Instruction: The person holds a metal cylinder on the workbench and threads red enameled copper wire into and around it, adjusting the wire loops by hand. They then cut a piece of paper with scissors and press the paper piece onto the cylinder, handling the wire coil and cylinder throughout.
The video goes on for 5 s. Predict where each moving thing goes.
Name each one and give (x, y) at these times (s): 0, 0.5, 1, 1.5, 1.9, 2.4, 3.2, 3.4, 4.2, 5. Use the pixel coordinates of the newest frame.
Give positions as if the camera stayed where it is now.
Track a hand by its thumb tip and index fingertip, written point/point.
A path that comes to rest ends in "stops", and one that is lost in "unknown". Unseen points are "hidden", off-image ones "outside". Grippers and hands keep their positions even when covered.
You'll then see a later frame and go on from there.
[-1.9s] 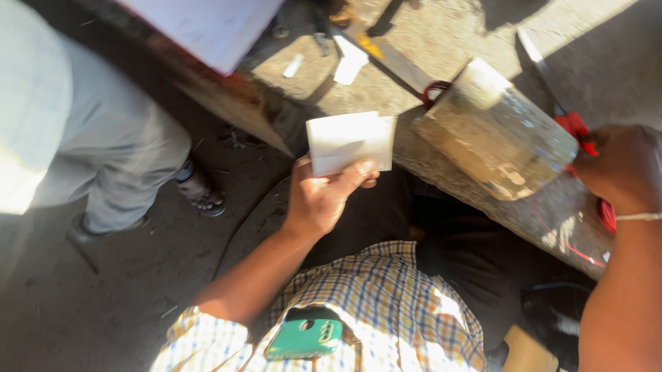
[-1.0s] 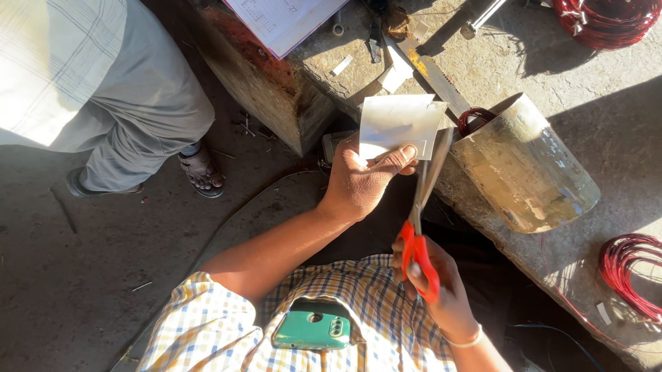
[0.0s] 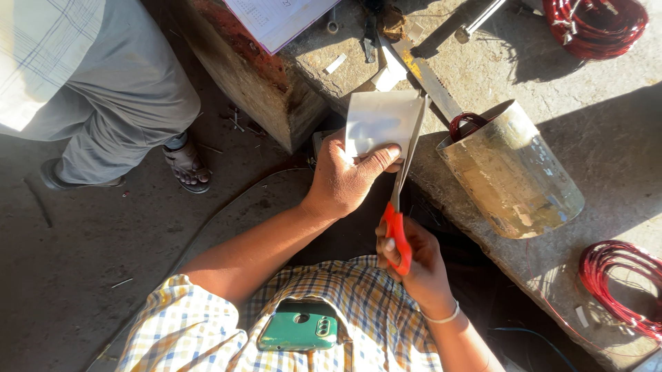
red-handled scissors: (395, 202) (411, 136) (421, 127) (398, 109) (394, 102) stops
white paper sheet: (383, 123) (387, 79) (376, 52) (366, 56) stops
narrow white paper strip: hidden hidden hidden (345, 48) (349, 82) (422, 213) (430, 286) (428, 281) (380, 235) (356, 150)
left hand: (395, 150)/(399, 136) (401, 107)/(406, 99) (360, 85)/(356, 41) (343, 71)/(346, 8) (342, 76)/(351, 57) (402, 217)/(418, 194) (422, 283)/(434, 284) (417, 285)/(423, 277) (386, 236)/(384, 242) (345, 160)/(359, 148)
right hand: (390, 240)/(379, 228) (403, 175)/(389, 171) (416, 178)/(419, 157) (404, 146)/(413, 124) (405, 136)/(402, 122) (417, 226)/(430, 201) (438, 292)/(457, 287) (436, 292)/(456, 281) (388, 253)/(387, 256) (405, 132)/(415, 101)

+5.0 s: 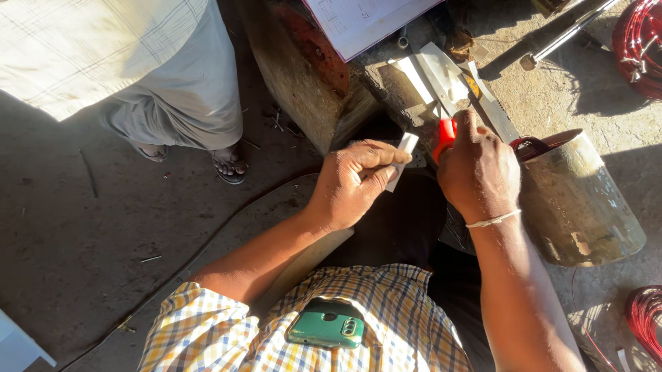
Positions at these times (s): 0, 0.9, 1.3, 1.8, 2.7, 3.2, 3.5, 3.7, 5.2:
red-handled scissors: (444, 116) (429, 207) (429, 209) (433, 210) (448, 179) (449, 114) (449, 134) stops
narrow white paper strip: (401, 161) (446, 135) (444, 136) (447, 146) (421, 158) (412, 157) (466, 165) (470, 158) (457, 286)
left hand: (389, 169)/(405, 159) (437, 148)/(452, 112) (436, 149)/(453, 114) (440, 149)/(458, 120) (417, 160)/(427, 122) (407, 149)/(417, 130) (457, 175)/(467, 159) (461, 178)/(471, 158) (435, 272)/(445, 265)
right hand: (450, 150)/(464, 122) (417, 251)/(406, 237) (417, 250)/(407, 241) (424, 249)/(413, 240) (439, 224)/(435, 208) (459, 143)/(460, 125) (475, 169)/(475, 159) (476, 162)/(478, 154) (462, 295)/(478, 286)

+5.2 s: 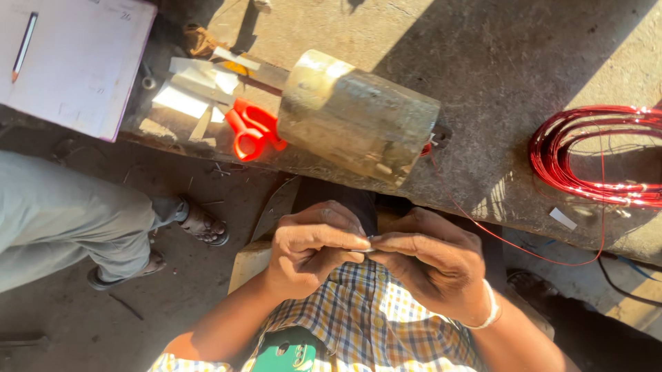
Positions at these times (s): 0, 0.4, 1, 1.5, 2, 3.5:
metal cylinder: (357, 117) (355, 115) (332, 128) (344, 122) (343, 124) (338, 123)
left hand: (347, 242)/(348, 233) (245, 101)/(234, 63) (263, 147)/(264, 113) (288, 138)/(291, 112) (287, 139)/(295, 118) (271, 134)/(279, 110)
right hand: (381, 249)/(385, 233) (385, 174)/(387, 151) (374, 176)/(379, 160) (384, 166)/(380, 142) (385, 172)/(378, 148) (381, 174)/(376, 144)

